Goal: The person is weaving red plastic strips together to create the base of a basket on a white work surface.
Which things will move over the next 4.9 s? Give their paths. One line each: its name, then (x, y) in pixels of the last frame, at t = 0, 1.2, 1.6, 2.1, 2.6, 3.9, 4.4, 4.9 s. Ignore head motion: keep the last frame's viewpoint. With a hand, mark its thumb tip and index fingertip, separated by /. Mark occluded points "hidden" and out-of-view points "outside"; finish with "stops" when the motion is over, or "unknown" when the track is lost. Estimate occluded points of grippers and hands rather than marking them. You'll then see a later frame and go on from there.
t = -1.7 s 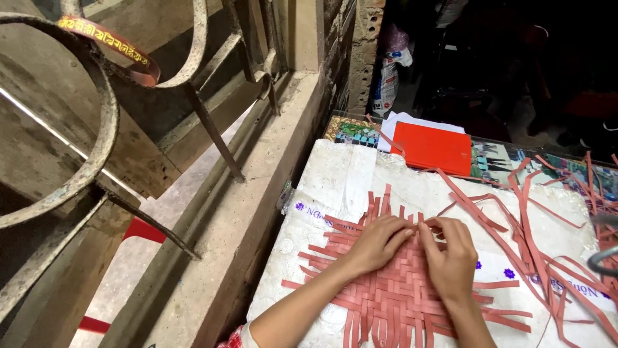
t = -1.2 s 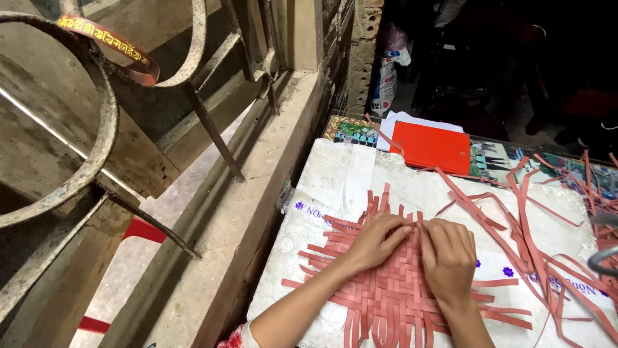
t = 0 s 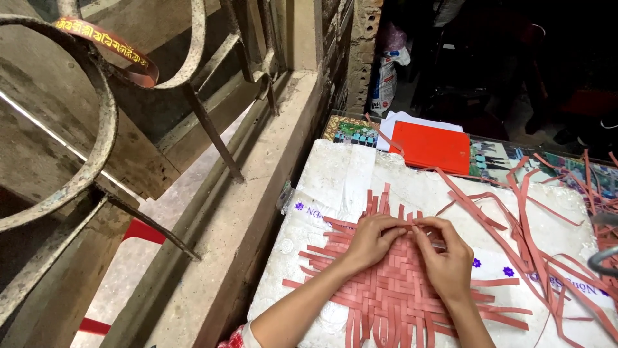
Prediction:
red plastic strip: (478, 217) (478, 217) (490, 236) (488, 220) (497, 229) (426, 275) (403, 232) (402, 250)
left hand: (405, 228)/(411, 226) (391, 215)/(391, 190) (395, 217)/(397, 200) (397, 220)/(403, 206) (399, 222)/(405, 210) (420, 254)/(428, 248) (399, 217)/(400, 217) (383, 204)/(393, 196)
right hand: (416, 230)/(419, 222) (502, 233)/(503, 231) (491, 229)/(481, 229) (497, 231)/(499, 220) (490, 239)/(496, 235) (427, 251)/(436, 247) (405, 253)/(404, 249) (400, 261)/(398, 273)

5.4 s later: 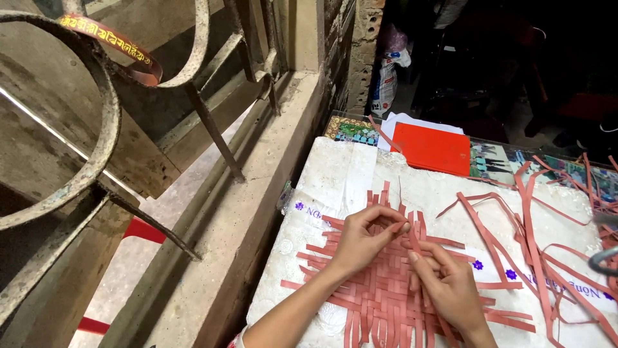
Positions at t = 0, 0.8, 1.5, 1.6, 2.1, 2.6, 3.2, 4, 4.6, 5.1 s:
red plastic strip: (416, 251) (416, 248) (412, 247) (412, 246) (412, 246) (417, 241) (402, 228) (403, 230) (437, 227) (405, 231)
left hand: (404, 225)/(404, 220) (402, 217)/(398, 228) (394, 211)/(398, 224) (392, 206)/(390, 218) (392, 209)/(395, 228) (391, 206)/(395, 216) (391, 205)/(385, 219) (403, 220)/(396, 236) (397, 242)/(391, 228) (397, 260)/(382, 232)
right hand: (412, 257)/(403, 250) (414, 254)/(408, 248) (411, 256)/(405, 247) (412, 255)/(405, 248) (412, 254)/(404, 247) (416, 250)/(413, 249) (416, 253)/(406, 252) (424, 245)/(419, 251) (441, 236)/(440, 231) (410, 247)/(408, 231)

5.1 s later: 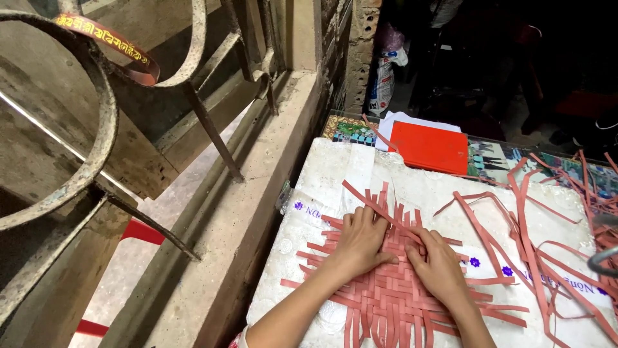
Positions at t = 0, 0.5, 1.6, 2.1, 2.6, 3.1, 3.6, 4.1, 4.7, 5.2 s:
red plastic strip: (404, 229) (403, 229) (421, 221) (420, 221) (417, 219) (419, 220) (426, 217) (424, 218) (421, 220) (419, 220)
left hand: (396, 258)/(381, 231) (398, 257)/(381, 229) (359, 211)/(359, 199) (355, 213)/(361, 213) (376, 215)/(376, 202) (379, 217)/(376, 200) (382, 224)/(377, 214) (383, 223)/(376, 223) (381, 220)/(385, 211) (389, 232)/(379, 229)
right hand: (409, 245)/(407, 229) (408, 245)/(408, 231) (430, 229)/(423, 233) (427, 231)/(420, 238) (423, 231)/(418, 238) (422, 227)/(418, 236) (428, 228)/(425, 235) (427, 229)/(423, 234) stops

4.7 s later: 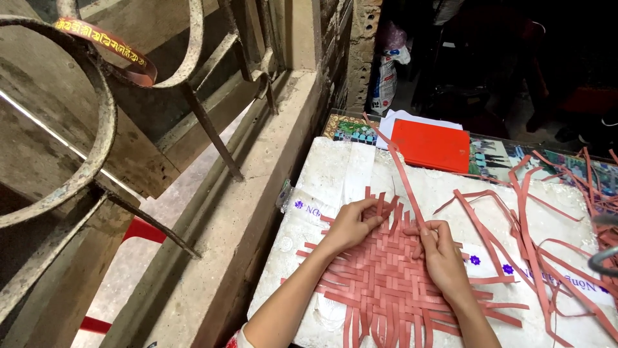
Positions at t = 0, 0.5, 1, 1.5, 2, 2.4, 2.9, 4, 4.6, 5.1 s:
red plastic strip: (420, 218) (418, 218) (436, 212) (428, 211) (427, 210) (428, 211) (437, 211) (404, 216) (403, 223) (402, 224)
left hand: (381, 218)/(385, 209) (389, 230)/(378, 227) (390, 225)/(379, 229) (393, 229)/(404, 218) (397, 224)/(403, 228) (396, 224)/(401, 226) (397, 224)/(402, 227) (397, 229)/(398, 228) (394, 229)/(388, 227) (378, 202)/(366, 186)
right hand: (425, 226)/(420, 234) (423, 227)/(418, 233) (436, 224)/(432, 226) (430, 223)/(428, 228) (430, 222)/(425, 224) (430, 220)/(426, 224) (436, 220)/(433, 223) (428, 230)/(414, 220) stops

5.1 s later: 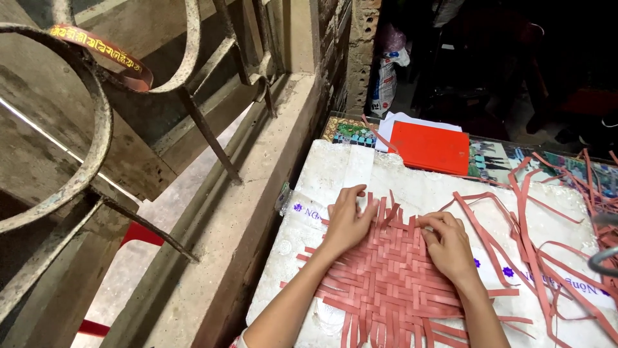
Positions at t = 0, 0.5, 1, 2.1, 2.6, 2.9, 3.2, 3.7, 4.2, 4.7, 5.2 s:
left hand: (378, 204)/(365, 189) (382, 223)/(367, 204) (374, 223)/(369, 203) (387, 266)/(379, 215) (388, 266)/(382, 214) (389, 266)/(383, 216) (387, 265)/(381, 223) (384, 217)/(375, 219) (385, 215)/(373, 216) (385, 214)/(373, 219) (402, 272)/(384, 227)
right hand: (426, 232)/(415, 227) (423, 232)/(424, 229) (424, 235)/(423, 231) (402, 258)/(406, 243) (400, 256)/(407, 233) (400, 256)/(417, 220) (401, 257)/(416, 221) (404, 256)/(401, 225) (404, 257)/(400, 227) stops

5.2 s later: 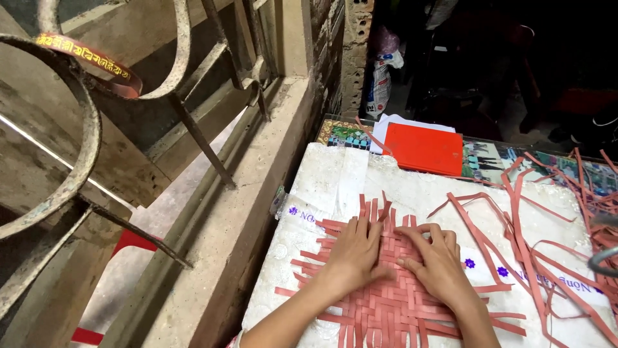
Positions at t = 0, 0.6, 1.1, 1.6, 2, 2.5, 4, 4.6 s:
left hand: (396, 274)/(378, 229) (389, 298)/(381, 228) (389, 298)/(378, 230) (389, 297)/(379, 228) (388, 296)/(381, 226) (389, 297)/(379, 230) (365, 282)/(373, 238) (370, 317)/(381, 230)
right hand: (400, 257)/(396, 231) (428, 242)/(429, 246) (431, 242)/(429, 237) (388, 264)/(395, 235) (389, 263)/(395, 236) (388, 262)/(395, 237) (397, 283)/(396, 238) (391, 303)/(395, 232)

